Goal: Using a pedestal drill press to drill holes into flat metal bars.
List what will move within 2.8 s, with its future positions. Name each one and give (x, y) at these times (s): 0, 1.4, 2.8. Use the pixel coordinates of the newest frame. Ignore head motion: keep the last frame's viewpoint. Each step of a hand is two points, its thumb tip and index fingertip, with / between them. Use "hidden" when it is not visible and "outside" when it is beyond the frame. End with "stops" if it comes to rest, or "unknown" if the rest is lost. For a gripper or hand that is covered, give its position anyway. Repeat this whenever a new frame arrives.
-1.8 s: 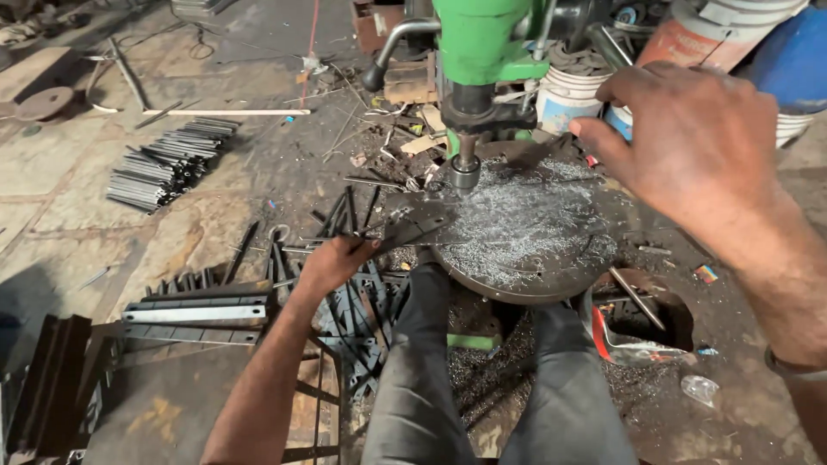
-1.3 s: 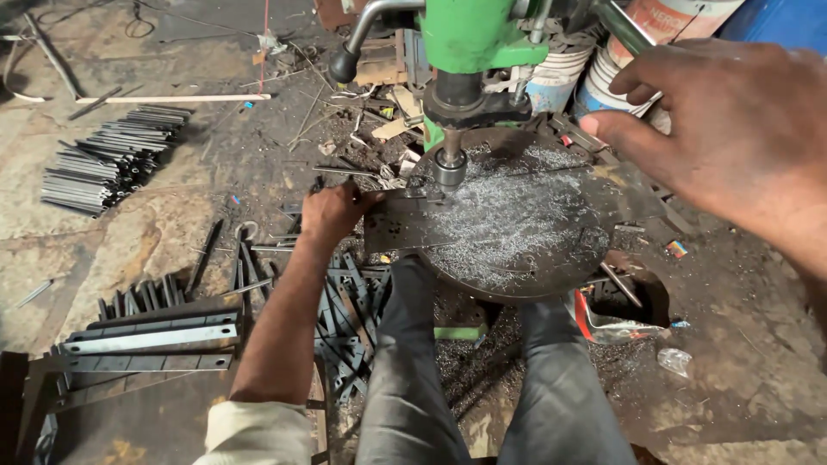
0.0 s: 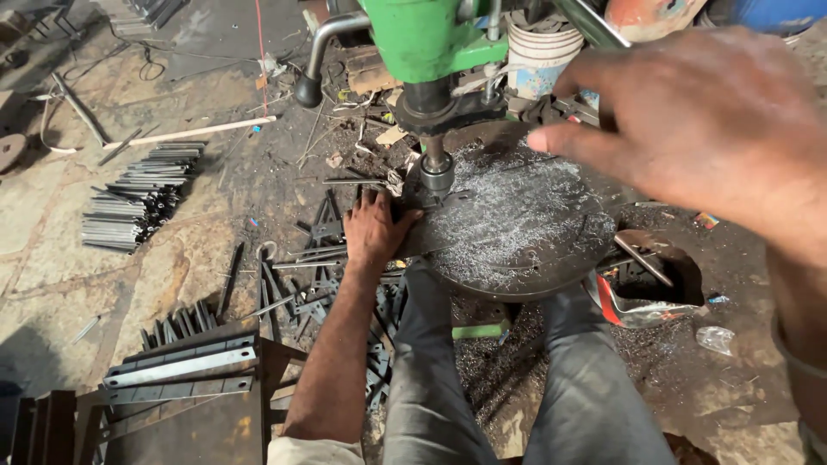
steel drill press feed lever: (592, 26) (582, 54) (575, 52)
right hand: (546, 143)/(584, 88) (537, 185)/(570, 132) (525, 184)/(565, 147)

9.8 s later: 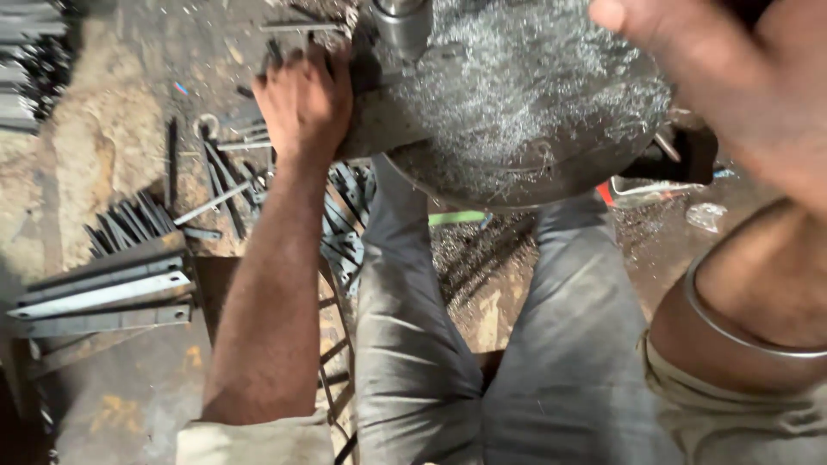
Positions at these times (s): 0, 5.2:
dark flat metal bar: (351, 85) (378, 75)
left hand: (340, 49)/(323, 64) (361, 44)/(348, 62)

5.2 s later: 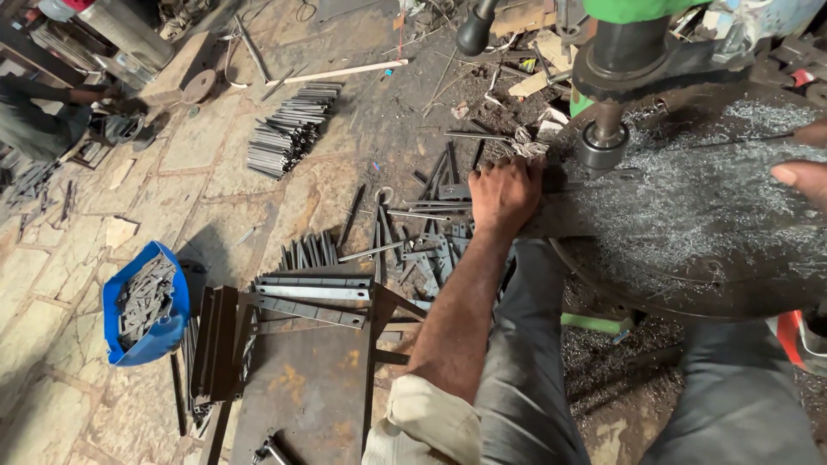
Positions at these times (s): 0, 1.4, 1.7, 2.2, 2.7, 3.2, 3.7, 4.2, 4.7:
right hand: (773, 172)/(783, 158) (757, 172)/(759, 172) (757, 168)/(784, 148) (755, 172)/(787, 141) (761, 166)/(788, 143) (759, 165)/(784, 138) (753, 163)/(782, 145) (749, 162)/(785, 143) (741, 149)/(771, 128)

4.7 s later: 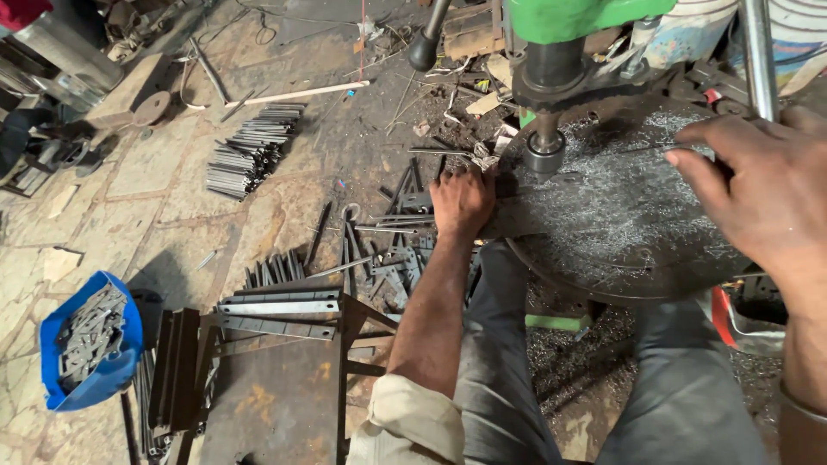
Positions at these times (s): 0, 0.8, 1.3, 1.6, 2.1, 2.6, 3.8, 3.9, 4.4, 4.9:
dark flat metal bar: (501, 189) (500, 184) (506, 180) (504, 181) (518, 175) (566, 173) stops
steel drill press feed lever: (760, 65) (737, 37) (792, 25) outside outside outside outside outside outside outside
left hand: (493, 168)/(476, 178) (492, 164)/(473, 174) (496, 163)/(480, 175) (496, 162)/(478, 178) (493, 190)/(481, 171) (540, 187)/(506, 168) (523, 187)/(497, 174) stops
right hand: (666, 159)/(688, 141) (659, 134)/(673, 133) (690, 160)/(728, 131) outside outside (776, 93)/outside (821, 104)/outside (817, 110)/outside (797, 109)/outside (734, 152)/(817, 82)

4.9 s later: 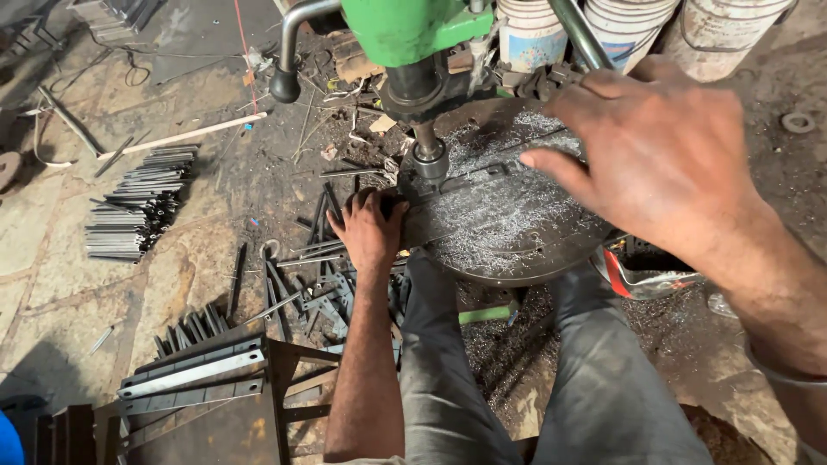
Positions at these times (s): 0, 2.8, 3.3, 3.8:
left hand: (404, 204)/(382, 195) (398, 178)/(388, 208) (398, 178)/(389, 201) (387, 189)/(373, 200)

